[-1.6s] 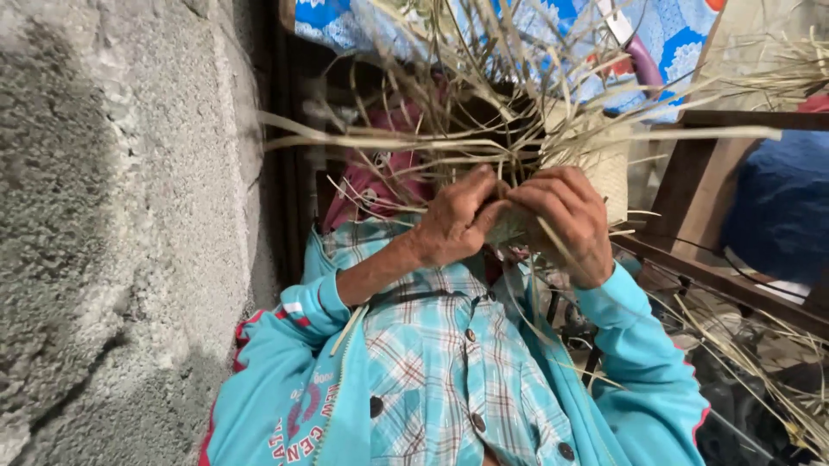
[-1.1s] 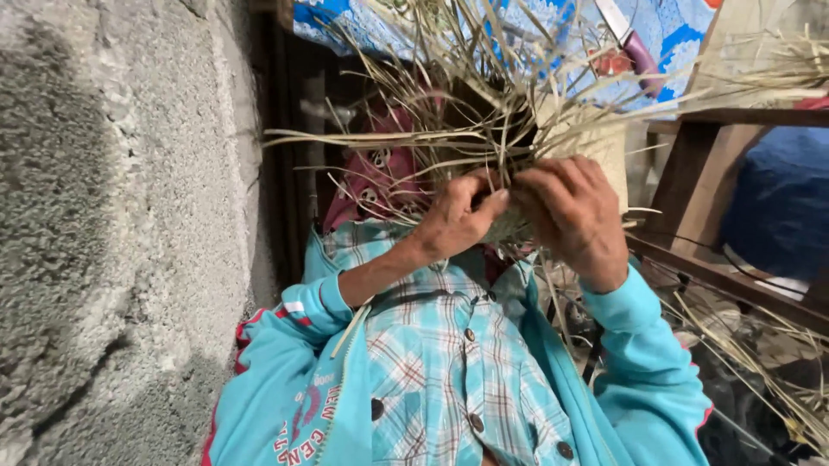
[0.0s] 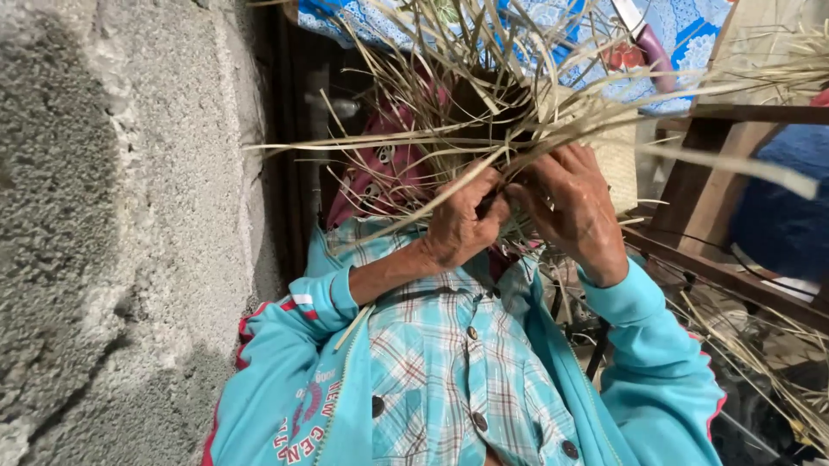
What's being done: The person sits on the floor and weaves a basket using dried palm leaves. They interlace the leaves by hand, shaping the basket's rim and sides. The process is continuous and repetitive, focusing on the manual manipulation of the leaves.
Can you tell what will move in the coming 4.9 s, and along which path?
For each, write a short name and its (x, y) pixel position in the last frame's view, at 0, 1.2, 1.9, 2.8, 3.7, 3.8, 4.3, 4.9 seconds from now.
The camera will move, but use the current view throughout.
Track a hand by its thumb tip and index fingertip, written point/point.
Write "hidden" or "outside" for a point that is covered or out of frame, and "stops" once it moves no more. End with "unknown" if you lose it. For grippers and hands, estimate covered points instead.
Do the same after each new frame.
partly woven palm-leaf basket: (541, 149) (547, 154) (557, 164) (551, 162) (566, 164) (564, 164) (592, 163) (545, 147)
left hand: (513, 188)/(513, 191) (516, 183)/(518, 186) (529, 205)/(523, 210) (529, 200)/(525, 203) (531, 202)/(529, 205) (530, 197)/(533, 197) (577, 214)/(571, 209) (501, 175)/(504, 182)
right hand: (509, 190)/(512, 173) (530, 210)/(531, 199) (580, 223)/(565, 235) (548, 256)/(537, 254) (601, 213)/(581, 214) (593, 193)/(574, 180) (610, 239)/(602, 197) (510, 164)/(531, 141)

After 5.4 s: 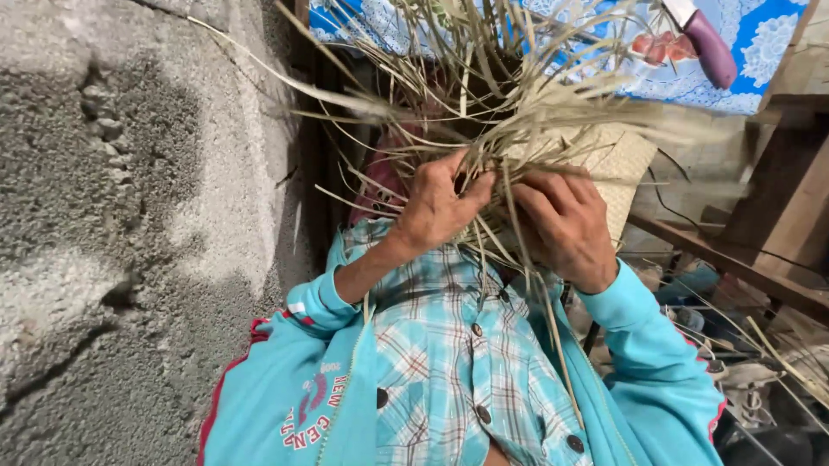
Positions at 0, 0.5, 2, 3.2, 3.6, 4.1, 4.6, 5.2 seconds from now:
partly woven palm-leaf basket: (541, 158) (536, 154) (532, 151) stops
left hand: (499, 169)/(489, 192) (507, 167)/(504, 154) (506, 167)/(487, 163) (473, 180)/(468, 174) (470, 178)/(473, 174) (489, 200)/(491, 194) (495, 211)/(489, 203) (497, 205)/(495, 205)
right hand: (509, 203)/(505, 188) (516, 175)/(502, 154) (530, 279)/(529, 270) (487, 204)/(473, 184) (502, 193)/(467, 173) (507, 188)/(498, 192) (521, 199)/(520, 200) (535, 219)/(523, 208)

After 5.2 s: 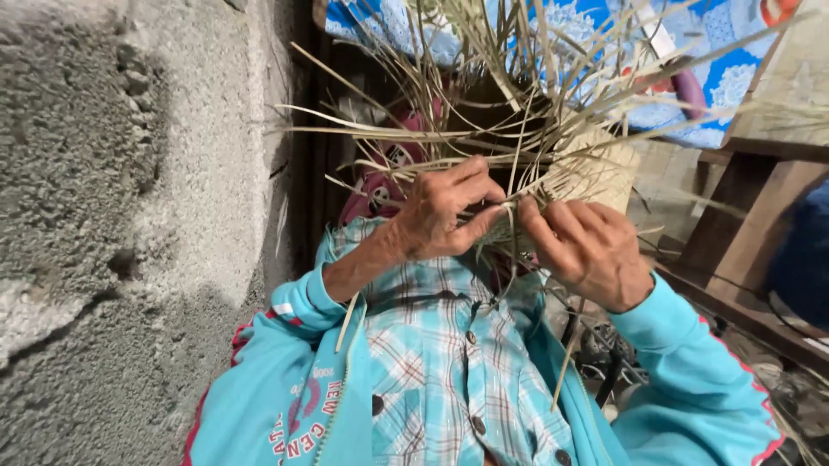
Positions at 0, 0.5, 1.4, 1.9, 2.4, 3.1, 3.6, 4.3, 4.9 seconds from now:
partly woven palm-leaf basket: (536, 155) (536, 156) (515, 159) (509, 158) (507, 157) (516, 165) (517, 165) (514, 161) (517, 168)
left hand: (506, 203)/(503, 204) (494, 191)/(491, 204) (490, 198)/(483, 205) (480, 198)/(477, 196) (483, 192)/(483, 200) (486, 196)/(484, 209) (494, 211)/(492, 212) (487, 195)/(491, 199) (488, 199)/(486, 202)
right hand: (538, 221)/(527, 210) (559, 166)/(564, 172) (483, 191)/(486, 186) (481, 184)/(483, 177) (494, 202)/(484, 204) (488, 227)/(500, 222) (505, 228)/(506, 234) (502, 199)/(499, 197) (514, 262)/(508, 250)

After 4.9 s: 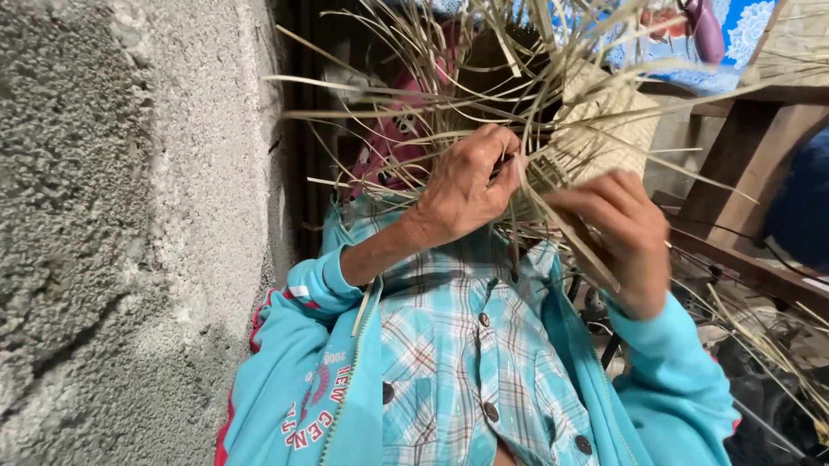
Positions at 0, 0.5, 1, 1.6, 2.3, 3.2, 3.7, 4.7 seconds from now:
partly woven palm-leaf basket: (552, 122) (556, 120) (557, 118) (553, 127) (557, 125) (557, 117) (562, 117) (574, 99)
left hand: (519, 159)/(516, 163) (530, 166)/(531, 172) (534, 165)/(517, 175) (533, 161)/(520, 169) (544, 172)/(533, 178) (532, 166)/(533, 166) (533, 143)/(526, 150) (530, 117)/(539, 102)
right hand: (555, 224)/(546, 212) (545, 181)/(544, 183) (611, 163)/(580, 161) (604, 292)/(566, 263) (547, 200)/(553, 196) (557, 161)/(555, 148) (625, 249)/(623, 261) (563, 143)/(555, 119)

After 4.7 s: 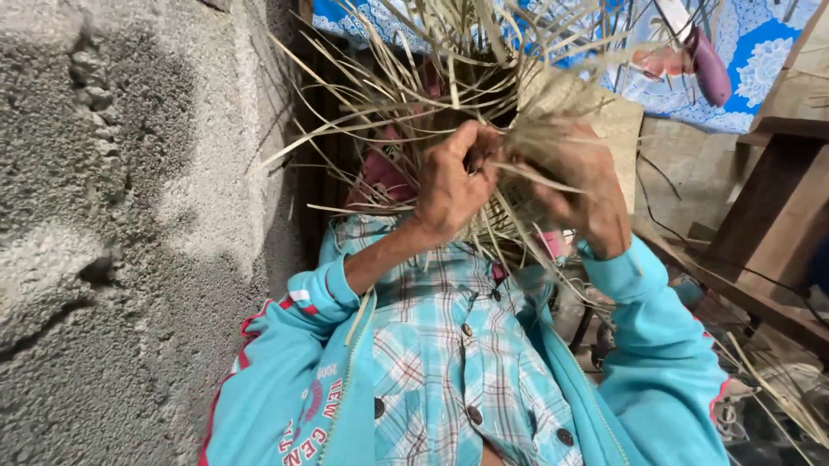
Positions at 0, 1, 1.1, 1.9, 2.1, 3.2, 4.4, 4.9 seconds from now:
partly woven palm-leaf basket: (534, 142) (533, 151) (532, 151) (524, 153) (523, 153) (524, 155) (513, 153) (476, 153)
left hand: (497, 156)/(503, 143) (460, 174)/(470, 170) (470, 169)/(473, 159) (464, 180)/(468, 181) (458, 180)/(466, 180) (487, 216)/(489, 205) (480, 199)/(475, 202) (445, 185)/(431, 202)
right hand: (516, 186)/(515, 161) (484, 188)/(475, 166) (476, 197)/(466, 144) (482, 223)/(483, 181) (487, 211)/(474, 194) (499, 210)/(504, 217) (547, 184)/(557, 199) (555, 227)/(574, 215)

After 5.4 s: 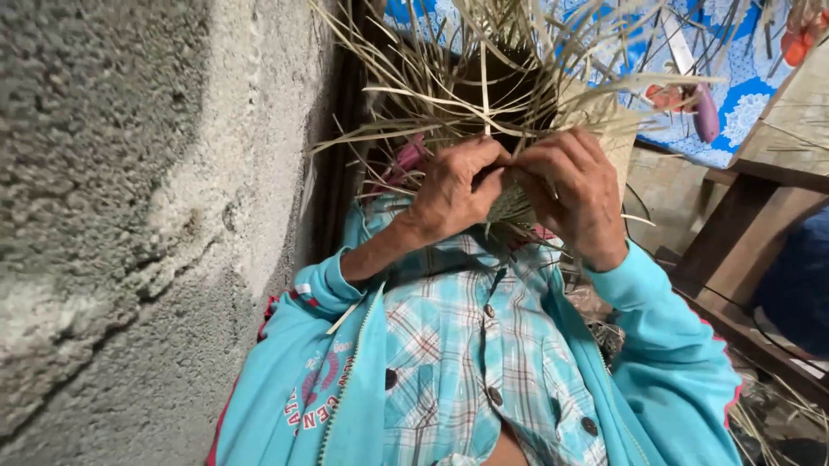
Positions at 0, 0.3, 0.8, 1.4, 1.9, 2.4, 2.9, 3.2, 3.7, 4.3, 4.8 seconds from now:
partly woven palm-leaf basket: (538, 136) (544, 139) (560, 139) (561, 136) (556, 134) (559, 134) (568, 136) (576, 126) (566, 125) stops
left hand: (507, 167)/(512, 173) (518, 160)/(516, 171) (536, 162)/(534, 173) (537, 164)/(525, 174) (521, 168)/(527, 164) (528, 163)/(525, 166) (547, 175)/(545, 175) (540, 167)/(544, 170) (532, 160)/(538, 159) (545, 165)/(542, 167) (552, 159)/(547, 166)
right hand: (515, 168)/(514, 159) (526, 190)/(517, 178) (550, 188)/(548, 192) (587, 164)/(565, 153) (544, 162)/(546, 147) (549, 185)/(549, 174) (564, 180)/(561, 189) (594, 168)/(587, 168) (561, 154)/(559, 148) (563, 184)/(566, 183) (574, 181)/(572, 176)

